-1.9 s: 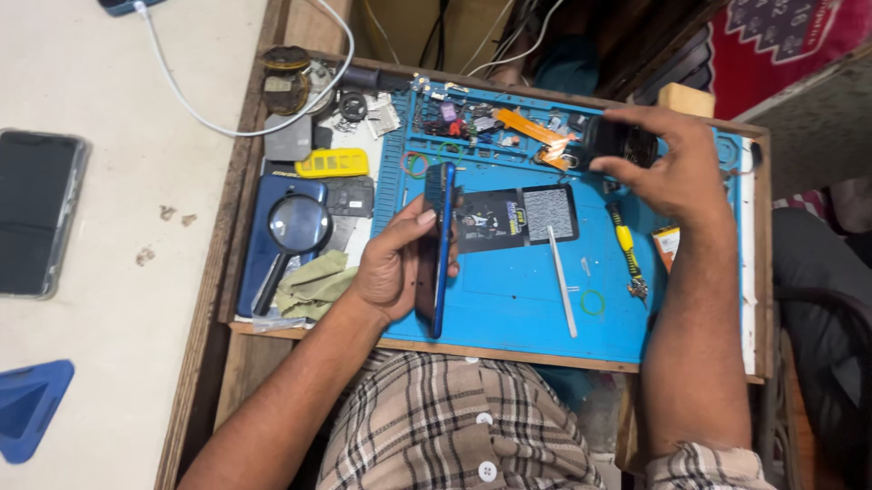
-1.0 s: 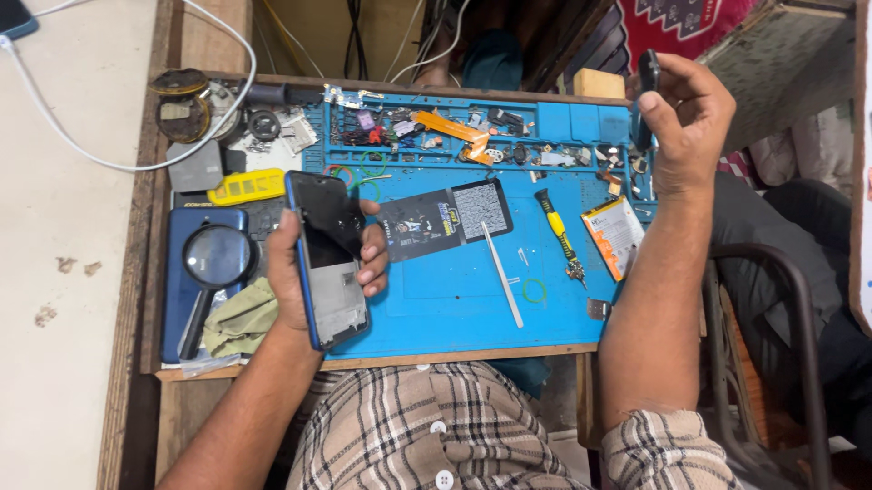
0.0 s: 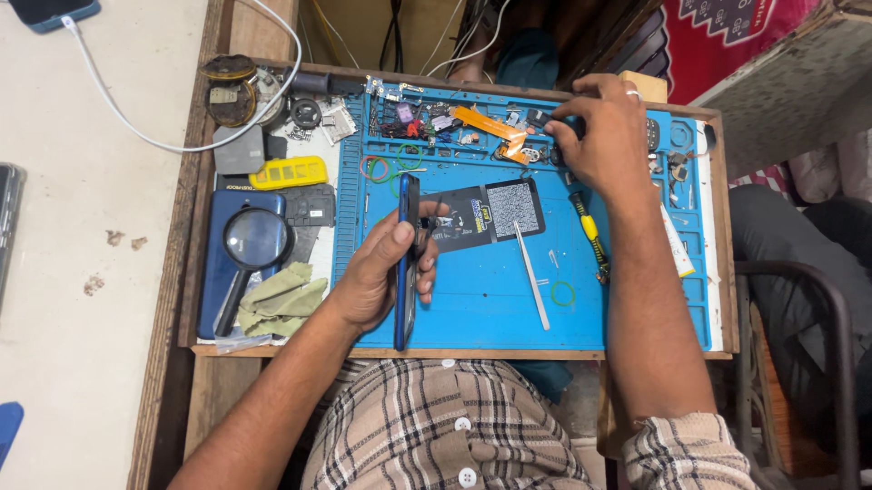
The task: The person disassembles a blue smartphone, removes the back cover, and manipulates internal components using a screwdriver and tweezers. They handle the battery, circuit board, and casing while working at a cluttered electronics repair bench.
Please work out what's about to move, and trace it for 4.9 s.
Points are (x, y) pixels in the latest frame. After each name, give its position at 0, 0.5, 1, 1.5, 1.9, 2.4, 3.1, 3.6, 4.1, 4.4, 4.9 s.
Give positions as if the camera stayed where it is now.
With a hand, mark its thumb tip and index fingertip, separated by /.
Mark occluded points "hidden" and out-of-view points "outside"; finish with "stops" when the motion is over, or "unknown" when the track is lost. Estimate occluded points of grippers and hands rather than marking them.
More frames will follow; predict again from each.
tiny dark phone component: (540, 118) (575, 131) (593, 113) (580, 121) (590, 107) (580, 122) (584, 125) (571, 127) (580, 124) (574, 123) hidden
left hand: (406, 225)/(444, 212) (408, 232)/(444, 216) (409, 233)/(445, 217) (411, 233)/(445, 216) (414, 234)/(447, 216) (420, 236)/(449, 217) (432, 232)/(459, 214) (423, 233)/(446, 210) (424, 236)/(451, 216) (422, 234)/(451, 214) (421, 225)/(450, 206)
right hand: (551, 128)/(558, 112) (580, 137)/(588, 129) (595, 119)/(611, 123) (587, 121)/(611, 117) (600, 110)/(593, 97) (593, 118)/(582, 108) (597, 115)/(592, 105) (584, 117)/(583, 105) (587, 121)/(590, 105) (588, 127)/(588, 113) (588, 123)/(581, 102)

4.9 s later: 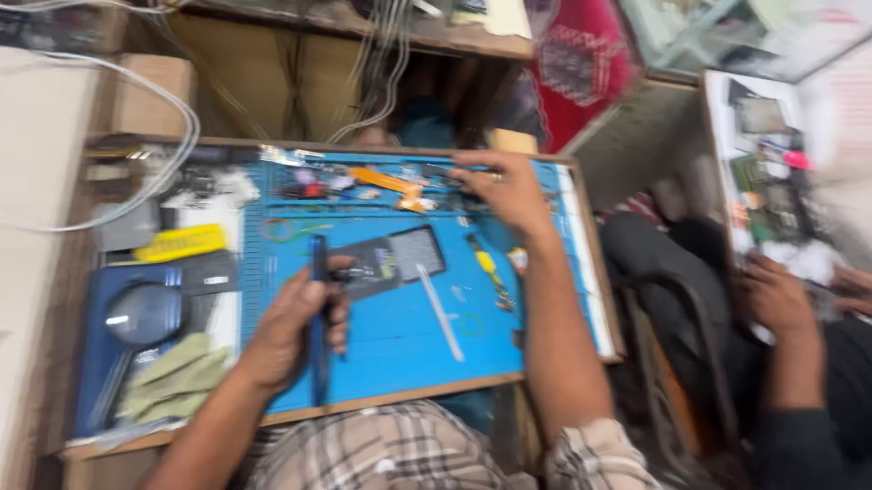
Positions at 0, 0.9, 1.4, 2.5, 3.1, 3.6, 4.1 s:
blue smartphone with exposed frame: (320, 321) (326, 320) (304, 314) (291, 311) (290, 307) (203, 331) outside
left hand: (325, 283)/(356, 262) (334, 307)/(354, 267) (288, 295)/(330, 264) (274, 278)/(323, 262) (276, 279)/(323, 262) (128, 325)/(239, 271) outside
right hand: (469, 175)/(459, 158) (403, 204)/(398, 183) (452, 170)/(453, 158) (575, 232)/(568, 214) (579, 233)/(576, 211) (582, 232)/(576, 209) unknown

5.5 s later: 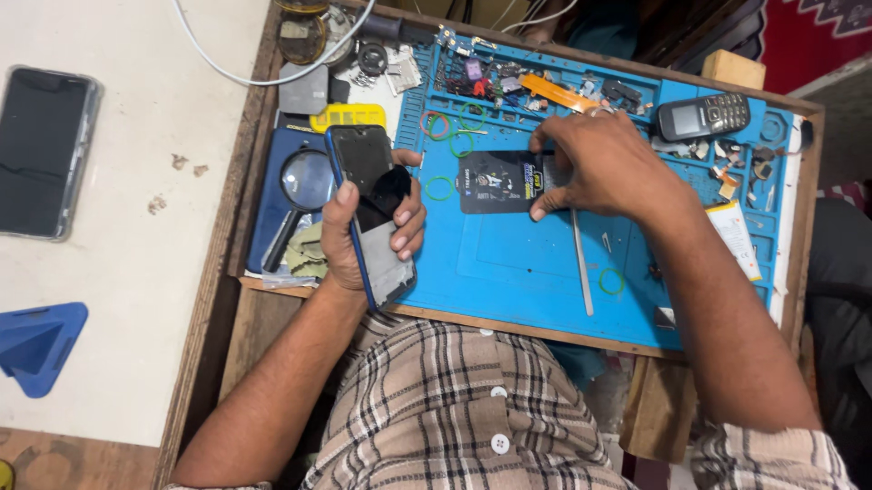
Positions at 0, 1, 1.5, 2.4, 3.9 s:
blue smartphone with exposed frame: (372, 215) (374, 217) (389, 215) (397, 208) (403, 207)
black printed screen protector: (522, 181) (673, 82) (499, 215) stops
silver tweezers: (582, 261) (582, 261) (579, 249) hidden (651, 234)
white and orange battery: (733, 241) (733, 241) (733, 241) (733, 241) (807, 230)
left hand: (342, 183)/(415, 159) (340, 181)/(420, 162) (370, 185)/(432, 164) (383, 181)/(437, 161) (394, 184)/(440, 167)
right hand: (538, 221)/(540, 150) (681, 106)/(701, 66) (553, 261)/(585, 228) (679, 243)/(693, 232) (837, 248)/(833, 241)

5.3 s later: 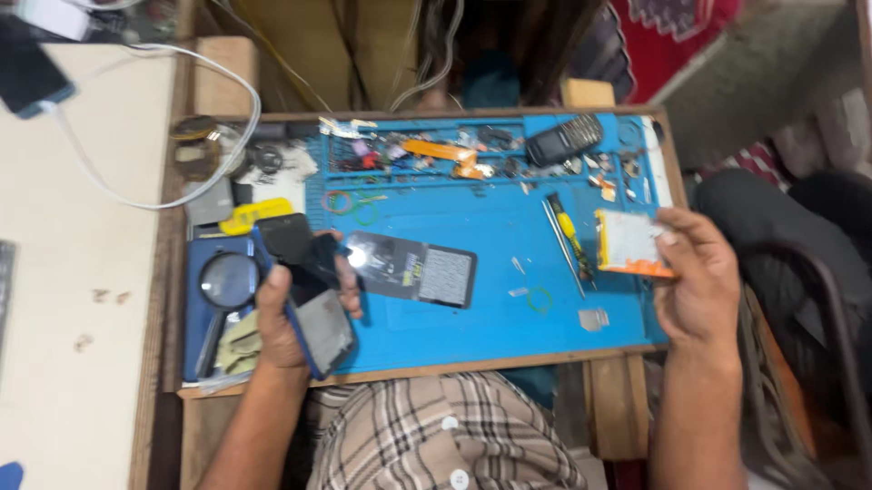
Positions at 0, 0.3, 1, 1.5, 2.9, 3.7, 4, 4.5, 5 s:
blue smartphone with exposed frame: (305, 294) (301, 296) (307, 297) (306, 299) (305, 288) (316, 298) (320, 301) (320, 298) (301, 264)
white and orange battery: (636, 244) (537, 166) (456, 168) (456, 168) (456, 168) (456, 168) (456, 168) (456, 168) (458, 176)
small black and silver battery: hidden hidden (614, 263) (620, 248) (620, 191) (504, 139) (490, 144) (486, 149) hidden
left hand: (273, 269)/(335, 236) (274, 270)/(332, 237) (282, 267)/(333, 239) (283, 267)/(333, 235) (285, 263)/(336, 229) (297, 272)/(342, 238) (297, 274)/(339, 240) (300, 270)/(342, 238) (314, 248)/(356, 227)
right hand: (664, 234)/(667, 203) (563, 184)/(560, 139) (588, 231)/(605, 194) (618, 279)/(633, 252) (636, 216)/(626, 183) (510, 162)/(499, 127) (499, 168)/(488, 134) (503, 176)/(488, 146) (472, 209)/(479, 169)

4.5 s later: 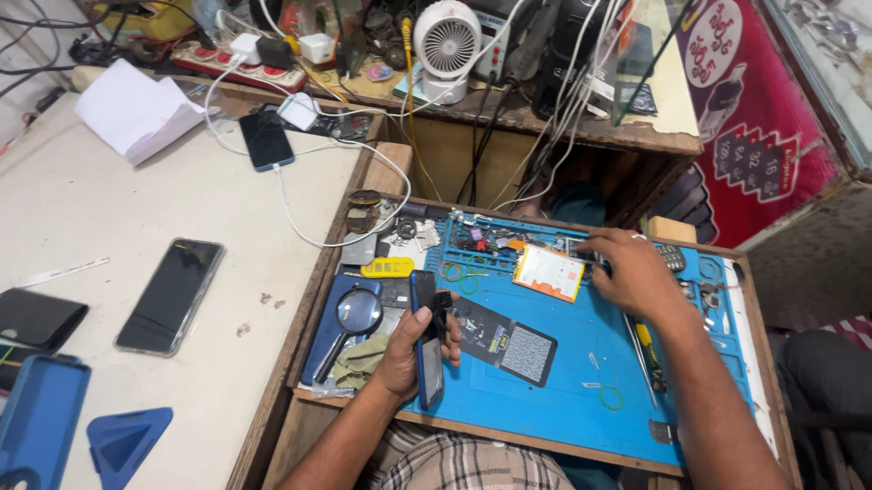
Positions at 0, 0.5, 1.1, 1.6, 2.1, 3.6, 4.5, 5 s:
blue smartphone with exposed frame: (426, 339) (413, 312) (421, 324) (428, 336) stops
white and orange battery: (549, 272) (558, 269) (583, 260) (580, 251) (573, 249) stops
left hand: (422, 310)/(451, 297) (427, 301)/(459, 295) (458, 293)/(485, 292) (421, 306)/(453, 293) stops
right hand: (593, 274)/(582, 248) (561, 297)/(572, 266) (581, 285)/(581, 247) (586, 276)/(585, 238) (577, 280)/(578, 241) (518, 271)/(513, 239) (471, 241)/(479, 214) (470, 235)/(479, 222)

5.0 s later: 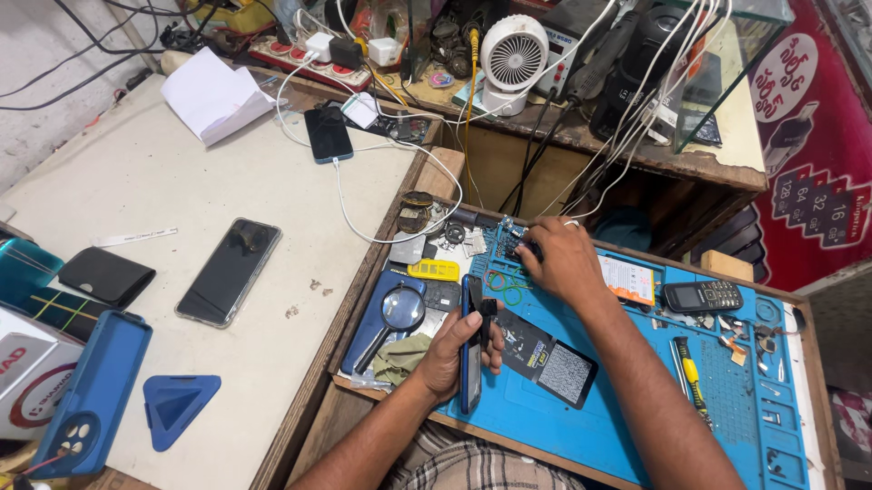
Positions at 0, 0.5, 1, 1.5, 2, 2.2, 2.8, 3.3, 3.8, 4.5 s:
blue smartphone with exposed frame: (470, 343) (471, 344) (469, 344) (472, 343) (472, 343) (471, 343) (473, 333) (452, 292) (456, 277) (495, 302)
black printed screen protector: (545, 358) (545, 358) (545, 358) (545, 358) (545, 358) (545, 358) (545, 358) (539, 349) (546, 356) (588, 340)
white and orange battery: (627, 280) (627, 280) (627, 280) (627, 280) (627, 280) (627, 280) (636, 265) (630, 274) stops
left hand: (473, 314)/(497, 304) (474, 314)/(497, 304) (475, 314)/(498, 305) (475, 314)/(499, 305) (475, 314)/(498, 304) (473, 315)/(498, 304) (474, 310)/(507, 297) (431, 260)/(484, 247) (436, 258)/(474, 233) (490, 287)/(530, 268)
right hand: (521, 250)/(530, 238) (522, 248)/(523, 235) (529, 245)/(524, 234) (537, 254)/(532, 238) (558, 270)/(558, 259) (561, 268)/(562, 259) (615, 282)/(620, 263) (560, 390)/(568, 342) (569, 391)/(580, 342) (635, 355)/(650, 326)

